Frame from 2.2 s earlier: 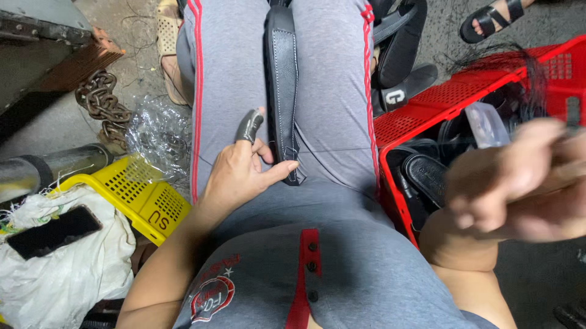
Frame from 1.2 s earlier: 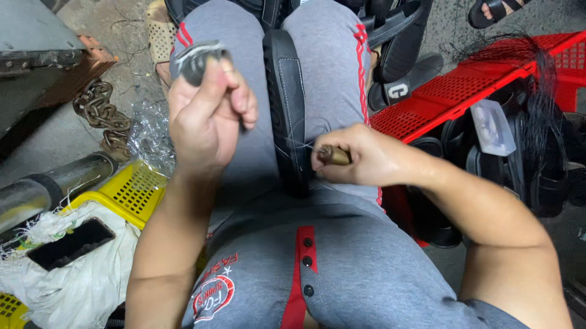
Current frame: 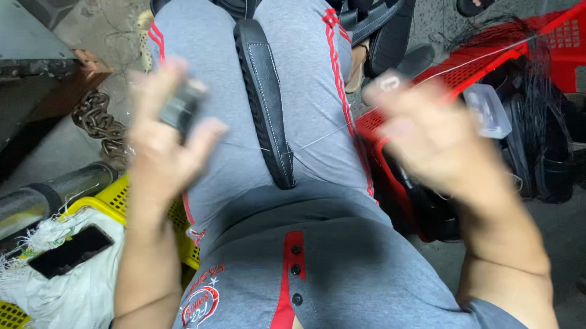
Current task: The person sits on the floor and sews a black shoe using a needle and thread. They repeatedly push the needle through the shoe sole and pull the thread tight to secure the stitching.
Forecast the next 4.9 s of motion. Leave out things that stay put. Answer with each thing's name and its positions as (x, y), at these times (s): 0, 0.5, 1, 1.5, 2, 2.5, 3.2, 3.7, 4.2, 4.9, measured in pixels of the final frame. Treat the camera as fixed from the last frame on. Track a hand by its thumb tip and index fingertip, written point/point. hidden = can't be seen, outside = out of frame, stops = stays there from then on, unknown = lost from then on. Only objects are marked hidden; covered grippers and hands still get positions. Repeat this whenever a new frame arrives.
wooden-handled stitching awl: (301, 148) (313, 152) (338, 173) (330, 165) (322, 158) (320, 155) (318, 151) (317, 152) (318, 150) (297, 153)
thin sewing thread: (316, 141) (290, 153) (299, 150) (296, 159) (288, 152) (325, 163) (290, 143) (290, 143) (290, 143) (273, 140)
left hand: (222, 120)/(183, 70) (291, 180)/(248, 102) (292, 173)/(253, 101) (280, 150)/(252, 102) (264, 143)/(253, 109) (263, 166)/(252, 171) (284, 184)/(255, 116) (285, 183)/(257, 116) (295, 179)/(262, 114) (263, 195)/(263, 185)
right hand: (389, 128)/(372, 94) (300, 156)/(302, 141) (312, 189)/(320, 190) (330, 168)/(315, 139) (306, 176)/(292, 159) (353, 176)/(345, 150) (315, 172)/(292, 148) (311, 174)/(288, 150) (330, 178)/(289, 149) (299, 172)/(283, 158)

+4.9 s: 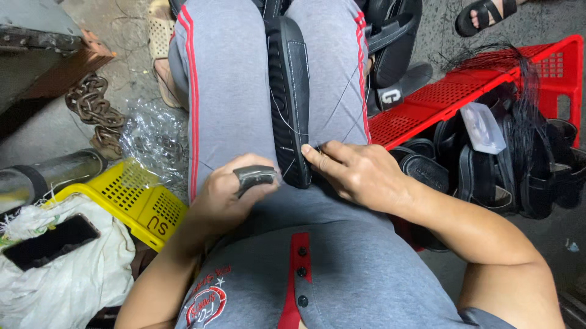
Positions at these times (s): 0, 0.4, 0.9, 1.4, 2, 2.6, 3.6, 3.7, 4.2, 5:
wooden-handled stitching awl: (319, 149) (320, 147) (377, 150) (376, 167) (358, 172) (350, 175) (485, 147) (505, 143) (346, 160) (340, 150)
thin sewing thread: (298, 134) (300, 137) (319, 150) (335, 149) (330, 155) (325, 163) (322, 151) (312, 155) (313, 142) (314, 148)
left hand: (282, 188)/(283, 178) (281, 155)/(281, 145) (282, 151)/(259, 165) (321, 157)/(292, 177) (317, 166)/(292, 180) (312, 167)/(290, 180) (263, 170)/(263, 161) (264, 180)/(267, 173) (285, 100)/(282, 116) (225, 62)/(202, 45)
right hand: (318, 168)/(305, 153) (327, 161)/(307, 150) (393, 165)/(370, 145) (370, 174)/(364, 160) (350, 175)/(345, 165) (347, 180)/(343, 172) (552, 197)/(554, 177) (471, 166)/(464, 143) (328, 174)/(328, 176) (465, 103)/(481, 70)

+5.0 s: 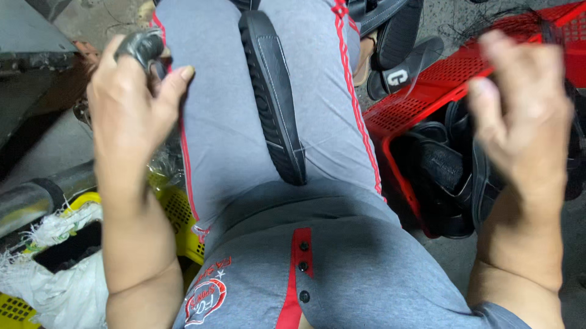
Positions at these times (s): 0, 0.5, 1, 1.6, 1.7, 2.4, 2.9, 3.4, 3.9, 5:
wooden-handled stitching awl: (329, 150) (326, 144) (328, 143) (330, 143) (331, 142) (308, 148) (311, 147) (317, 149) (334, 174) (565, 125)
thin sewing thread: (300, 150) (295, 148) (295, 148) (295, 148) (292, 150) (276, 163) (276, 152) (279, 155) (299, 152) (296, 154)
left hand: (197, 70)/(170, 56) (301, 175)/(265, 100) (299, 175)/(267, 100) (298, 174)/(266, 100) (300, 173)/(266, 100) (259, 186)/(251, 185) (268, 156)/(269, 146) (275, 164)/(271, 147) (254, 134)/(249, 139) (252, 176)/(249, 167)
right hand: (462, 89)/(478, 50) (329, 161)/(305, 138) (326, 161)/(299, 140) (330, 166)/(299, 141) (338, 173)/(300, 141) (308, 164)/(288, 152) (315, 159)/(292, 150) (315, 163)/(290, 152) (342, 183)/(320, 171) (568, 184)/(571, 170)

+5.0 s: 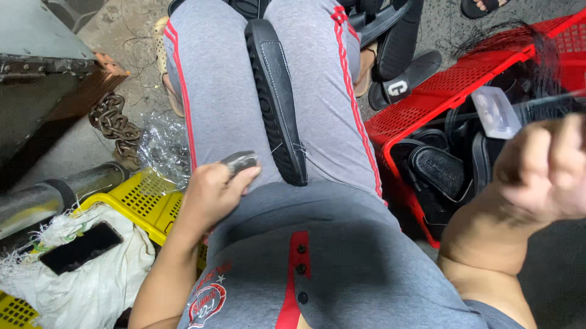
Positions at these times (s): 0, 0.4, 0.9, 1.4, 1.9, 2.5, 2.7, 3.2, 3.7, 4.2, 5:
wooden-handled stitching awl: (548, 110) (326, 165) (347, 90) (332, 136) (335, 139) (312, 140) (313, 142) (317, 142) (353, 138) (346, 149) (336, 154)
thin sewing thread: (299, 148) (296, 155) (303, 130) (322, 101) (322, 101) (273, 148) (274, 150) (277, 146) (316, 143) (322, 143) (310, 141)
left hand: (257, 172)/(253, 164) (235, 105)/(247, 123) (199, 22)/(206, 49) (294, 166)/(266, 90) (299, 162)/(270, 90) (270, 165)/(258, 162) (257, 170)/(254, 172) (271, 146)/(276, 143) (279, 146)/(276, 131) (305, 146)/(282, 160) (268, 165)/(257, 144)
right hand: (555, 165)/(556, 151) (318, 169)/(317, 168) (345, 121)/(335, 96) (326, 155)/(301, 135) (334, 164)/(301, 135) (310, 155)/(291, 143) (312, 156)/(293, 144) (318, 152)/(298, 143) (374, 153)/(339, 130) (345, 159)/(334, 147) (430, 158)/(430, 139)

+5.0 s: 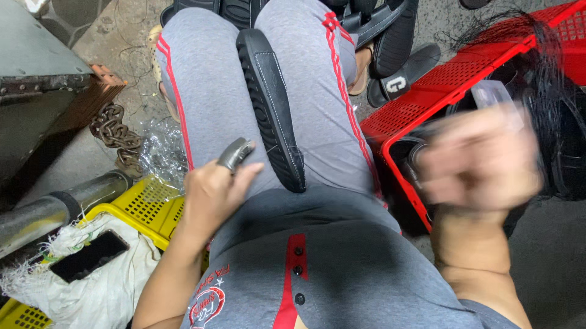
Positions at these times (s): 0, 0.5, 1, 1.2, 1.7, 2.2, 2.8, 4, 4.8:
wooden-handled stitching awl: (329, 161) (323, 164) (368, 88) (329, 141) (319, 137) (309, 133) (306, 142) (327, 164) hidden
thin sewing thread: (302, 148) (290, 156) (301, 141) (291, 146) (291, 146) (281, 150) (270, 155) (296, 147) (280, 144)
left hand: (262, 173)/(250, 152) (224, 103)/(237, 118) (186, 44)/(186, 60) (222, 117)/(193, 87) (290, 170)/(260, 98) (293, 162)/(255, 94) (248, 174)/(249, 177) (243, 127)/(238, 112) (282, 170)/(255, 109)
right hand: (423, 163)/(422, 144) (315, 170)/(313, 170) (353, 108)/(343, 89) (330, 158)/(308, 138) (321, 158)/(295, 138) (303, 152)/(284, 131) (302, 156)/(284, 145) (337, 171)/(323, 159) (322, 158)/(297, 137)

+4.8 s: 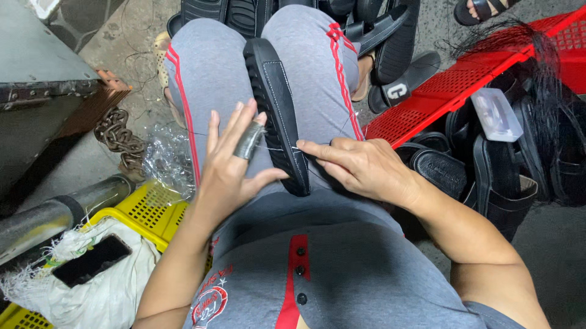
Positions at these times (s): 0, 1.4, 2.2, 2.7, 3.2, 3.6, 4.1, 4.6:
wooden-handled stitching awl: hidden (312, 145) (333, 168) (325, 158) (328, 160) (330, 162) (326, 135) hidden
thin sewing thread: (286, 149) (275, 151) (299, 149) (315, 159) (299, 148) (297, 154) (297, 143) (296, 149)
left hand: (286, 175)/(261, 115) (264, 150)/(269, 148) (248, 126)/(240, 123) (304, 165)/(284, 170) (247, 171)/(232, 178) (238, 131)/(250, 141) outside/(207, 28) (292, 172)/(261, 95)
right hand: (326, 163)/(302, 142) (312, 156)/(293, 147) (339, 172)/(321, 164) (329, 166)/(319, 157) outside (324, 166)/(319, 166) (313, 147)/(310, 136) (326, 158)/(300, 138)

